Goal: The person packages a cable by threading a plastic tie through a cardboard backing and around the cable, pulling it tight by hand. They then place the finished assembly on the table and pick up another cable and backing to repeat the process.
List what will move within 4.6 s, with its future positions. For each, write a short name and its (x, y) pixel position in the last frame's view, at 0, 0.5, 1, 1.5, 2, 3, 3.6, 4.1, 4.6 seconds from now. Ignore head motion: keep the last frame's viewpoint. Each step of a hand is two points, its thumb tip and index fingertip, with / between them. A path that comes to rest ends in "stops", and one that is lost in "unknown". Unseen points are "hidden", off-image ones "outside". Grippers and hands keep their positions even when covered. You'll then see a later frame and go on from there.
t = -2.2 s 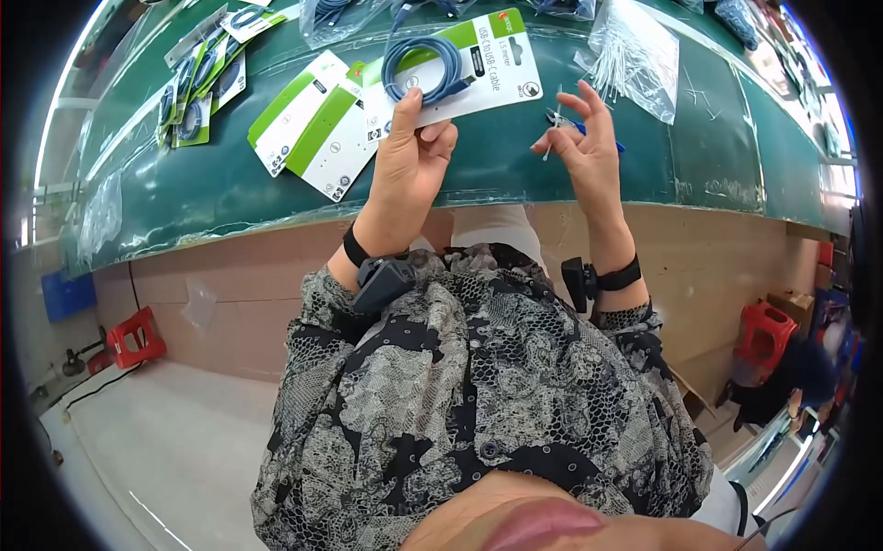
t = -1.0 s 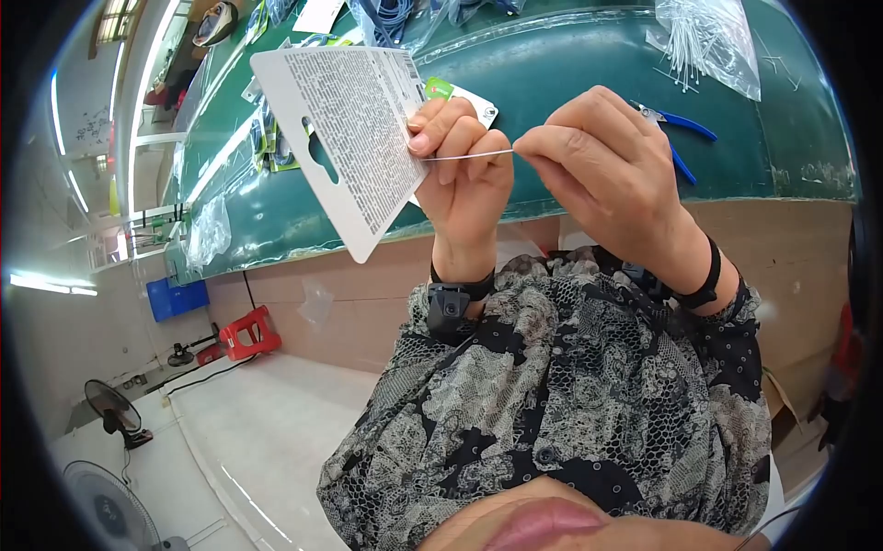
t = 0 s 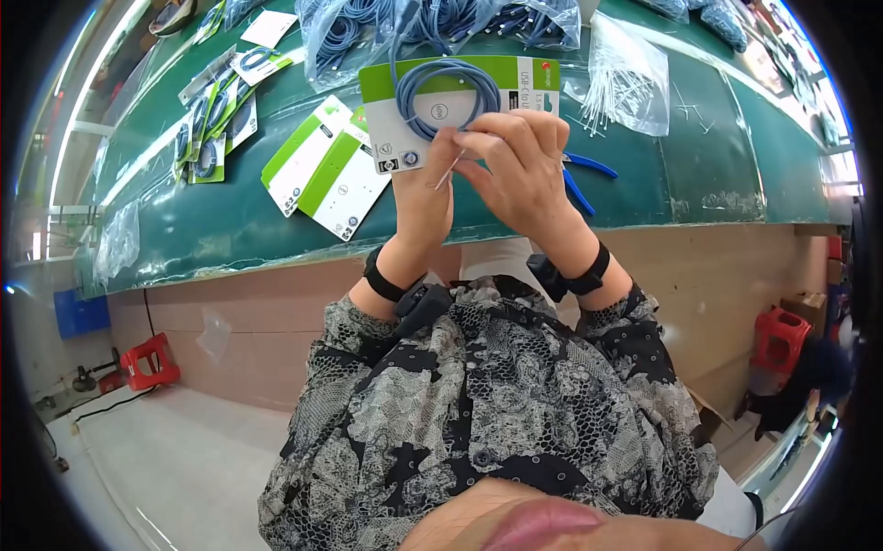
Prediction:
green and white cardboard backing card: (458, 107) (459, 110) (502, 159) (509, 178) (511, 176) (539, 207) (539, 209) (452, 115) (450, 109)
coiled blue USB cable: (447, 99) (473, 111) (543, 175) (598, 185) (584, 220) (643, 277) (637, 276) (479, 137) (467, 113)
white plastic zip tie: (450, 168) (474, 142) (459, 138) (440, 134) (417, 129) hidden hidden (504, 220) (464, 135)
left hand: (448, 134)/(428, 105) (460, 141)/(436, 112) (477, 166)/(455, 138) (477, 193)/(470, 166) (465, 174)/(443, 159) (477, 204)/(481, 201) (478, 207)/(482, 202) (449, 161)/(421, 140) (452, 150)/(427, 121)
right hand: (468, 156)/(468, 144) (492, 152)/(494, 148) (495, 174)/(502, 156) (505, 188)/(506, 143) (460, 155)/(456, 150) (703, 398)/(701, 390) (692, 390)/(691, 383) (509, 240)/(518, 197) (484, 136)/(481, 129)

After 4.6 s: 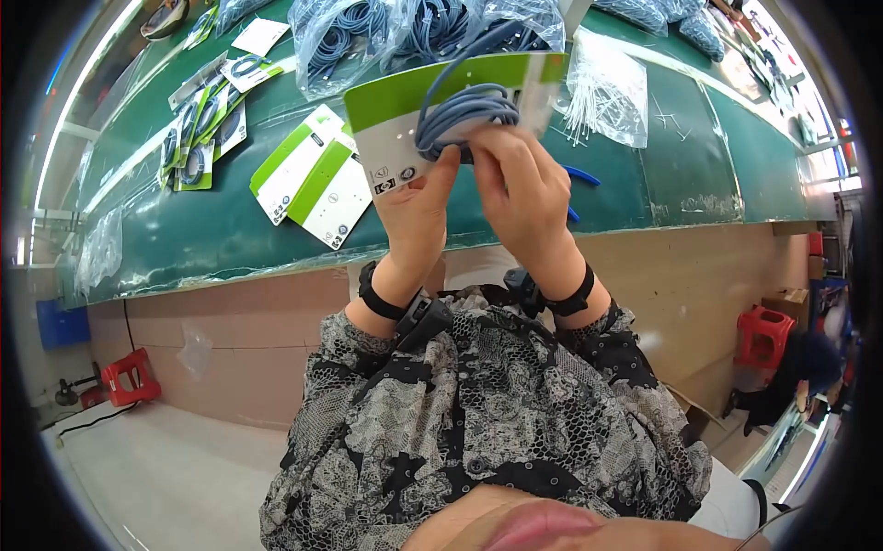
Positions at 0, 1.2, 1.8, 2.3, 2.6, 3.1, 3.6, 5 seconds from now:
green and white cardboard backing card: (450, 116) (443, 115) (450, 116) (457, 116) (497, 128) (502, 140) (475, 128) (451, 123)
coiled blue USB cable: (466, 120) (463, 125) (446, 118) (441, 127) (476, 142) (485, 157) (456, 143) (433, 133)
white plastic zip tie: (465, 139) (459, 135) (467, 150) (473, 162) (476, 169) (490, 184) (459, 170) (444, 163)
left hand: (451, 154)/(428, 126) (445, 151)/(423, 128) (442, 145)/(447, 141) (426, 152)/(437, 144) (461, 164)/(470, 145) (462, 177)/(470, 155) (441, 161)/(442, 150) (400, 163)/(425, 141)
right hand: (484, 140)/(482, 134) (473, 146)/(471, 136) (473, 162)/(479, 151) (582, 130)/(593, 119) (501, 170)/(497, 151) (507, 181)/(501, 155) (475, 164)/(473, 129) (459, 157)/(455, 130)

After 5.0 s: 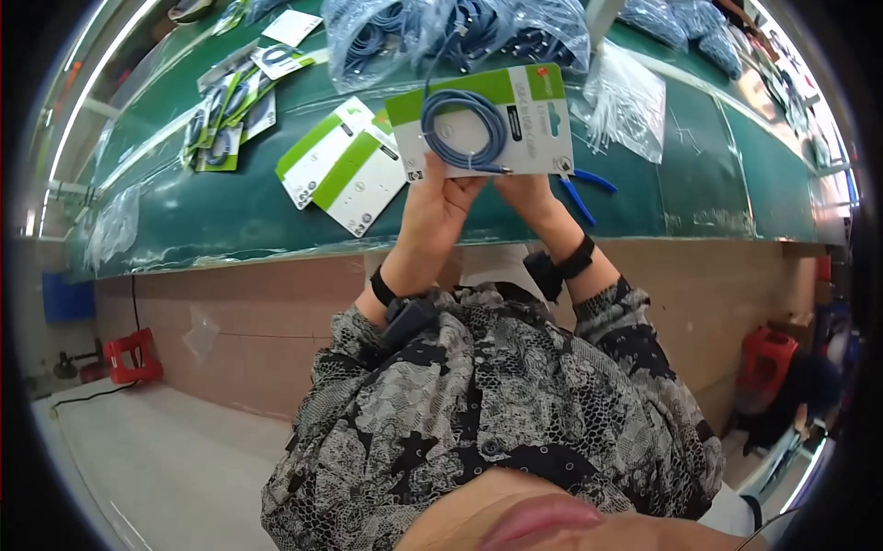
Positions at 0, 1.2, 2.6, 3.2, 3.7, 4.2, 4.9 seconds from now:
green and white cardboard backing card: (480, 121) (498, 127) (489, 159) (477, 161) (487, 162) (483, 133) (485, 143)
coiled blue USB cable: (464, 129) (480, 129) (495, 170) (477, 163) (485, 158) (483, 128) (487, 138)
left hand: (431, 154)/(455, 136) (465, 153)/(476, 135) (470, 163)/(464, 149) (457, 157)/(462, 134) (464, 155)/(477, 145) (456, 142)/(468, 144) (475, 147)/(482, 157)
right hand: (486, 155)/(483, 129) (509, 156)/(508, 139) (490, 155)/(469, 143) (466, 134)/(476, 131) (470, 132)/(470, 123) (477, 167)/(480, 147) (487, 172)/(481, 149)

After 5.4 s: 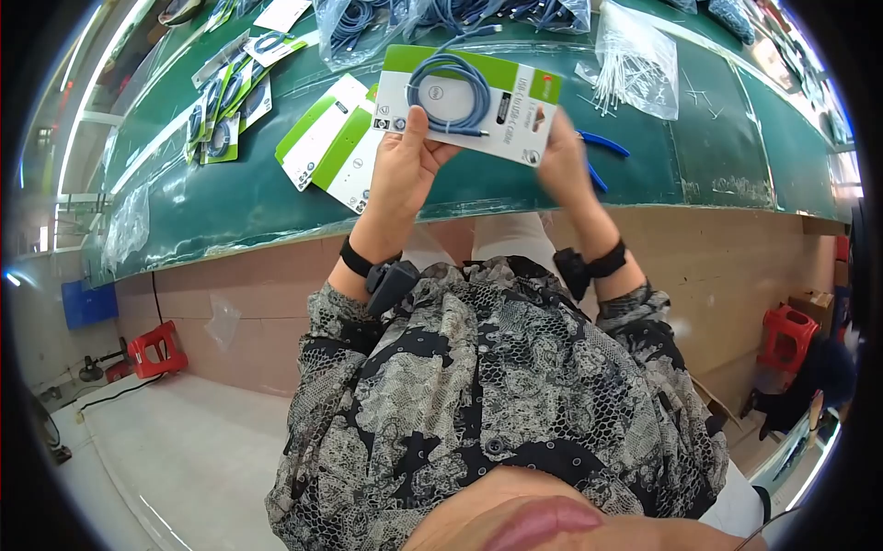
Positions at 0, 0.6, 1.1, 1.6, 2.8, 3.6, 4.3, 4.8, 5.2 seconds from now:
green and white cardboard backing card: (466, 103) (507, 124) (489, 109) (487, 103) (444, 98) (445, 96) (460, 83) (481, 110) (493, 112)
coiled blue USB cable: (448, 95) (483, 116) (489, 110) (477, 108) (453, 101) (453, 101) (463, 83) (479, 112) (508, 126)
white plastic zip tie: (447, 127) (481, 151) hidden hidden hidden hidden (461, 108) hidden hidden
left hand: (415, 106)/(444, 102) (442, 127)/(474, 121) (455, 127)/(462, 123) (442, 113)/(459, 96) (415, 110)/(429, 91) (409, 108)/(427, 89) (420, 106)/(440, 85) (389, 111)/(425, 103) (467, 106)/(482, 111)
right hand: (534, 131)/(530, 112) (493, 144)/(492, 116) (500, 97)/(495, 55) (486, 93)/(478, 71) (456, 82)/(464, 73) (455, 82)/(472, 79) (478, 125)/(479, 114) (511, 108)/(503, 105) (523, 103)/(510, 94)

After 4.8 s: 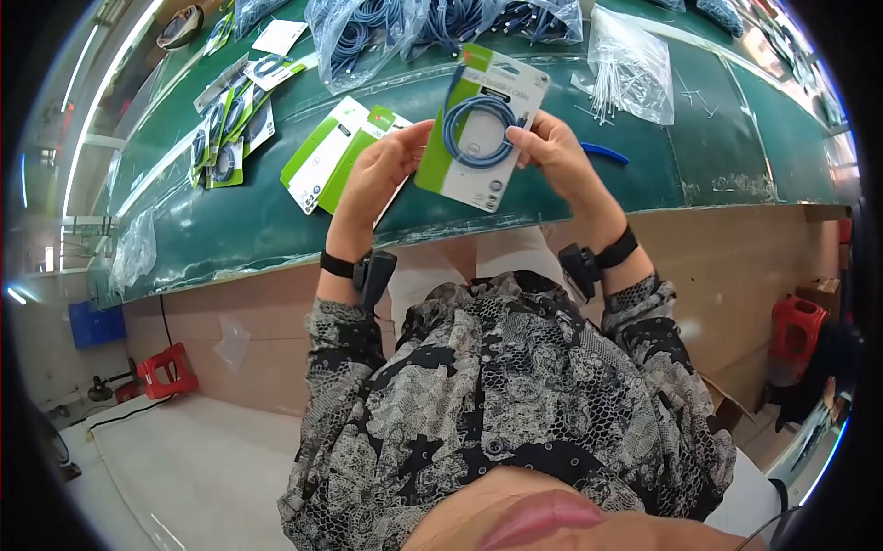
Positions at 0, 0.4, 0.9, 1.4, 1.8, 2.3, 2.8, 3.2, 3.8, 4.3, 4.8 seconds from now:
green and white cardboard backing card: (481, 128) (494, 130) (487, 115) (479, 116) (460, 154) (445, 128) (469, 119) (474, 109) (488, 109) (473, 120) (472, 120)
coiled blue USB cable: (480, 131) (509, 143) (499, 111) (495, 113) (464, 141) (451, 118) (473, 116) (483, 107) (494, 114) (483, 116) (480, 117)
left hand: (392, 134)/(427, 125) (468, 126)/(483, 130) (462, 130)/(466, 118) (453, 138)/(445, 118) (438, 166)/(440, 155) (433, 143)/(432, 132) (449, 136)/(458, 140) (451, 122)/(461, 129) (427, 130)/(452, 142) (453, 123)/(455, 127) (450, 126)/(454, 127)
right hand: (511, 125)/(502, 122) (522, 119)/(509, 110) (492, 142)/(494, 123) (491, 143)/(482, 126) (462, 173)/(447, 158) (449, 147)/(434, 131) (466, 142)/(467, 124) (474, 135)/(473, 120) (304, 312)/(263, 319) outside (400, 538)/(359, 508)

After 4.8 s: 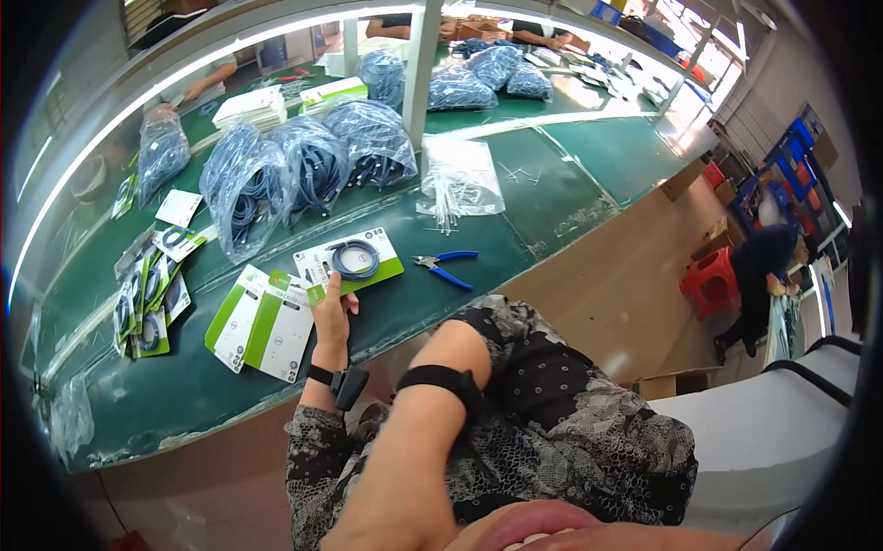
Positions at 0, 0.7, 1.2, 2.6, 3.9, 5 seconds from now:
green and white cardboard backing card: (349, 264) (349, 262) (351, 262) (354, 261) (343, 251) (356, 247)
white plastic zip tie: hidden hidden (357, 240) hidden (336, 231) hidden
white plastic zip tie: hidden hidden hidden (473, 187) (380, 370) (363, 273)
right hand: outside (466, 273)/(460, 276) (462, 192)/(460, 189) (482, 191)/(483, 193) (393, 364)/(397, 360) (363, 275)/(364, 270)

